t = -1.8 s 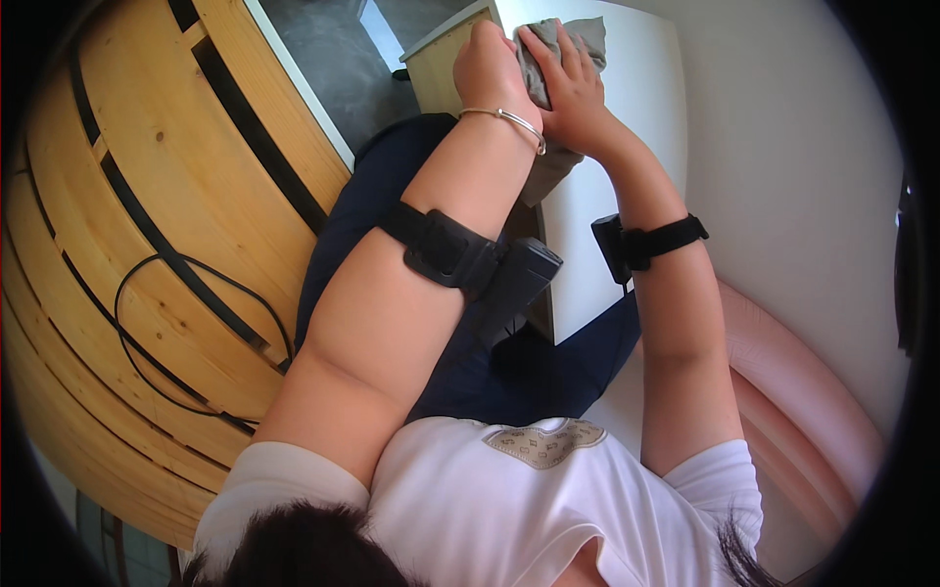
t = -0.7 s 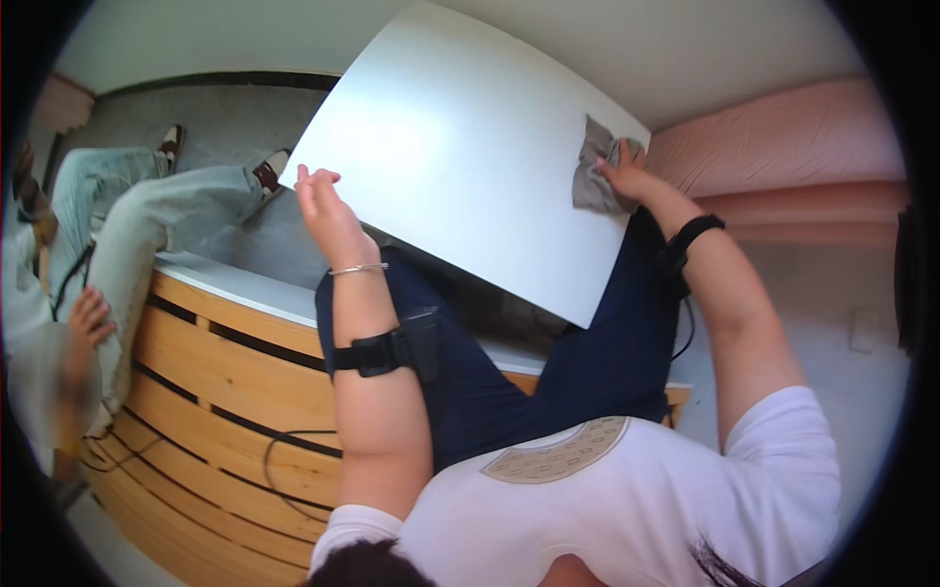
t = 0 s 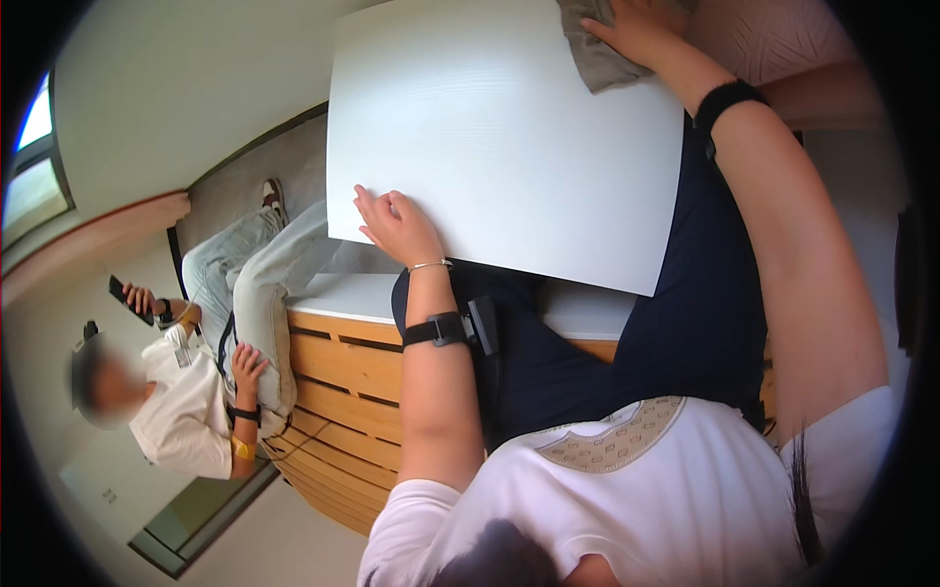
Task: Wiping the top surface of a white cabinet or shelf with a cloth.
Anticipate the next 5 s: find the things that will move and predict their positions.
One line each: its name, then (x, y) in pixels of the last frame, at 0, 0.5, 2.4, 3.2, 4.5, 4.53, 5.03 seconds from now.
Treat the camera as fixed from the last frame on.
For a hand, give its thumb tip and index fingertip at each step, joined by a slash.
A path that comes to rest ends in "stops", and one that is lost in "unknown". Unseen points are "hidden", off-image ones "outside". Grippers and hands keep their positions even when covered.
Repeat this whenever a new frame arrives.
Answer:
gray cloth: (609, 37) (616, 11) (427, 77) hidden hidden hidden hidden
left hand: (395, 192)/(404, 195) (419, 163)/(415, 165) (415, 161)/(414, 164) (409, 234)/(403, 239) (385, 271)/(379, 271) (385, 272)/(378, 273) (373, 234)/(369, 235)
right hand: (591, 22)/outside outside (415, 75)/(410, 23) unknown

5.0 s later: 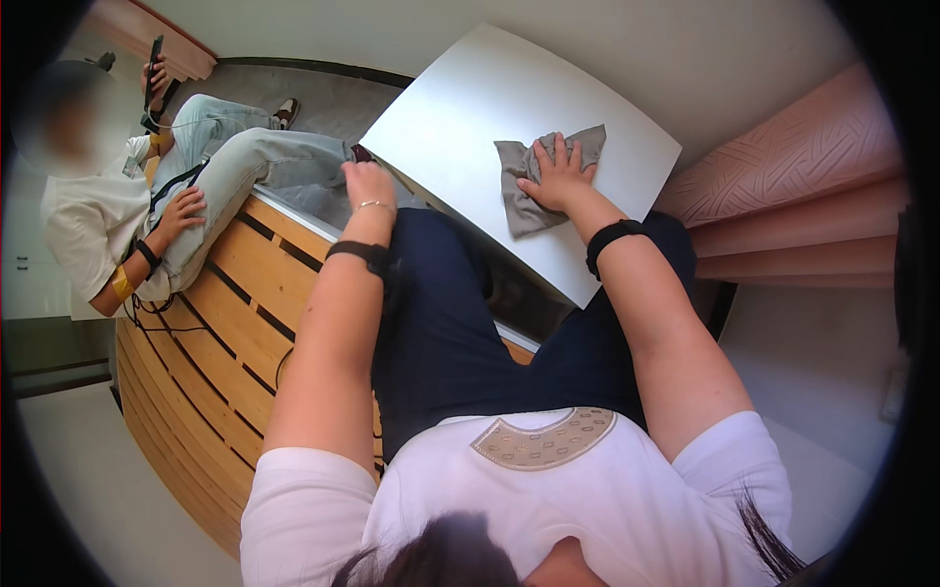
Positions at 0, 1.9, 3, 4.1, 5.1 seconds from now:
gray cloth: hidden (561, 238) (547, 126) (494, 156) (587, 145)
left hand: (380, 180)/(372, 181) (448, 131)/(440, 131) (452, 134)/(443, 132) (448, 135)/(440, 132) (440, 145)/(433, 149)

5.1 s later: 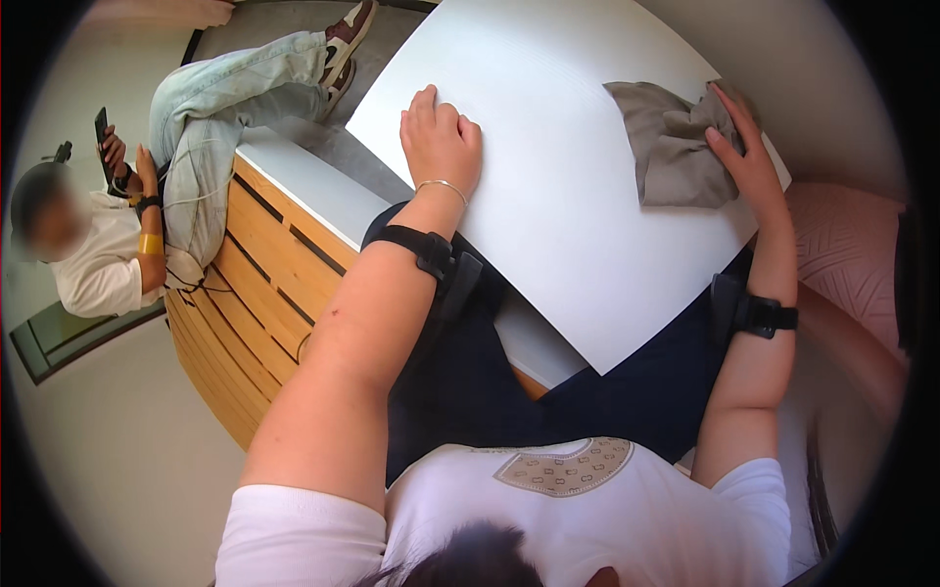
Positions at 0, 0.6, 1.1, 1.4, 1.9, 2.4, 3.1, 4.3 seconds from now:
gray cloth: (679, 142) (708, 127) (712, 124) (720, 118) (728, 91) (627, 212) hidden (653, 161)
left hand: (462, 118)/(454, 121) (467, 112)/(458, 115) (469, 113)/(462, 112) (479, 112)/(470, 111) (494, 105)/(480, 99) (489, 103)/(477, 95) (486, 111)/(477, 110) (490, 107)/(479, 103)
right hand: (710, 130)/(714, 90) (738, 101)/(759, 85) (735, 90)/(759, 81) (741, 85)/(766, 83) (745, 69)/(772, 74) (616, 198)/(651, 143) unknown

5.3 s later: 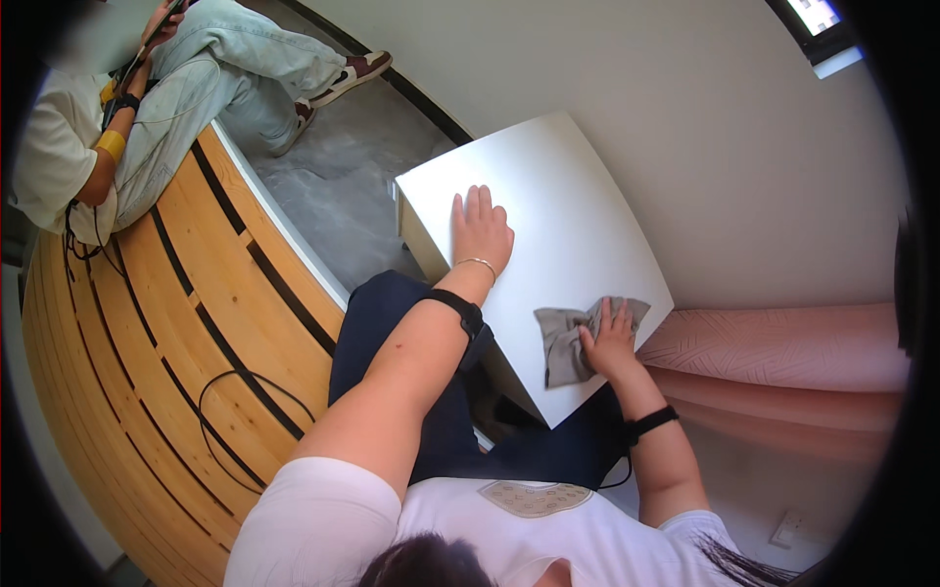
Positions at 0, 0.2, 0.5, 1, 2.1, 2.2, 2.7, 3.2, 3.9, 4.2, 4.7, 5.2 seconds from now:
gray cloth: (582, 338) (568, 372) (590, 337) (619, 272) (560, 374) (563, 366) (566, 244) (560, 200) (547, 334) (536, 322) (508, 284) (531, 260)
left hand: (505, 224)/(496, 217) (507, 222)/(498, 216) (501, 224)/(492, 216) (497, 226)/(489, 218) (507, 225)/(498, 216) (506, 224)/(498, 216) (496, 224)/(487, 218) (489, 224)/(481, 220) (488, 210)/(478, 202) (483, 210)/(473, 203) (455, 203)/(451, 200) (403, 257)/(404, 259)
right hand: (581, 330)/(609, 298) (568, 367)/(596, 332) (595, 322)/(622, 298) (632, 258)/(654, 251) (558, 372)/(590, 335) (558, 362)/(589, 324) (562, 228)/(592, 206) (559, 182)/(591, 162) (504, 375)/(528, 320) (491, 346)/(522, 294) (483, 280)/(529, 241) unknown

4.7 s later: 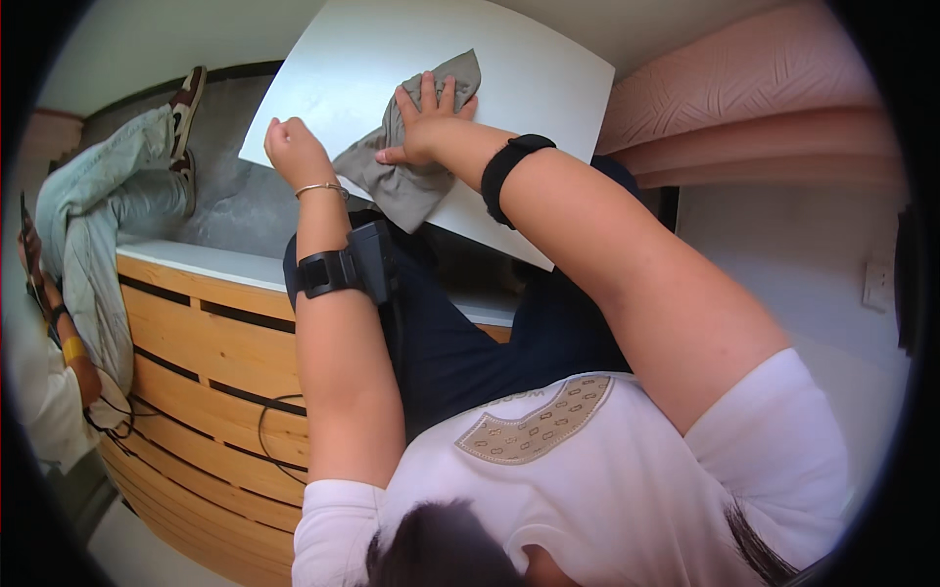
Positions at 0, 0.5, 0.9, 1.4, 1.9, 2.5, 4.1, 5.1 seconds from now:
gray cloth: (411, 144) (420, 104) (427, 76) (450, 31) (381, 104) (420, 234) (561, 93) (569, 175)
left hand: (293, 121)/(295, 121) (302, 202)/(305, 202) (332, 196)/(333, 203) (343, 212)/(350, 214) (324, 186)/(338, 165) (319, 192)/(321, 199) (304, 187)/(312, 181) (366, 167)/(350, 165)

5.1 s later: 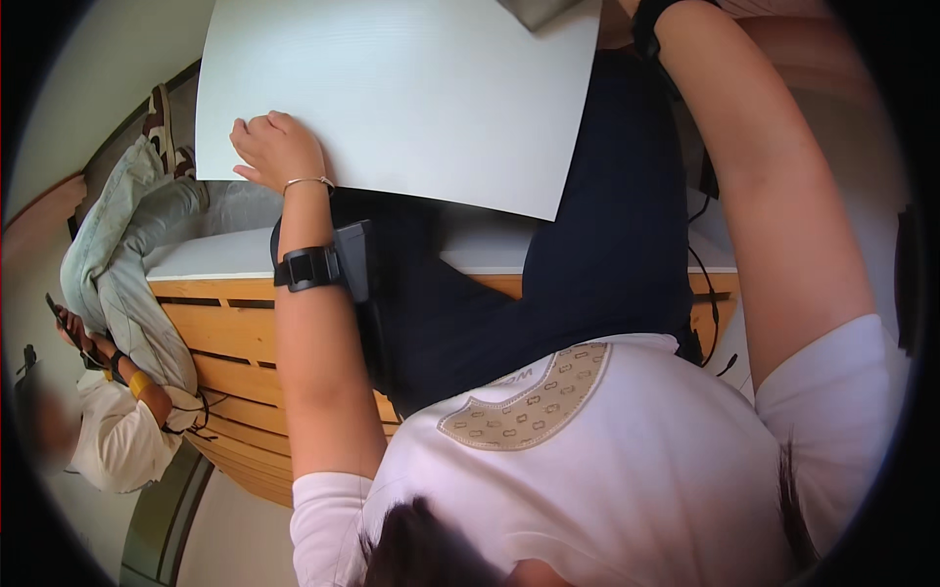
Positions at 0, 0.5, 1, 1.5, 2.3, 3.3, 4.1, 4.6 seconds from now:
gray cloth: (538, 10) outside (539, 135) (489, 51) outside (428, 103) (450, 129) outside
left hand: (274, 112)/(271, 117) (279, 109)/(270, 115) (285, 100)/(274, 98) (288, 99)/(283, 96) (294, 95)/(285, 97) (284, 106)/(275, 108) (302, 98)/(295, 96) (302, 118)/(296, 122)
right hand: outside outside (510, 138)/(497, 69) (440, 36)/outside outside (402, 151)/(394, 85) (414, 160)/(393, 86) (345, 4)/outside

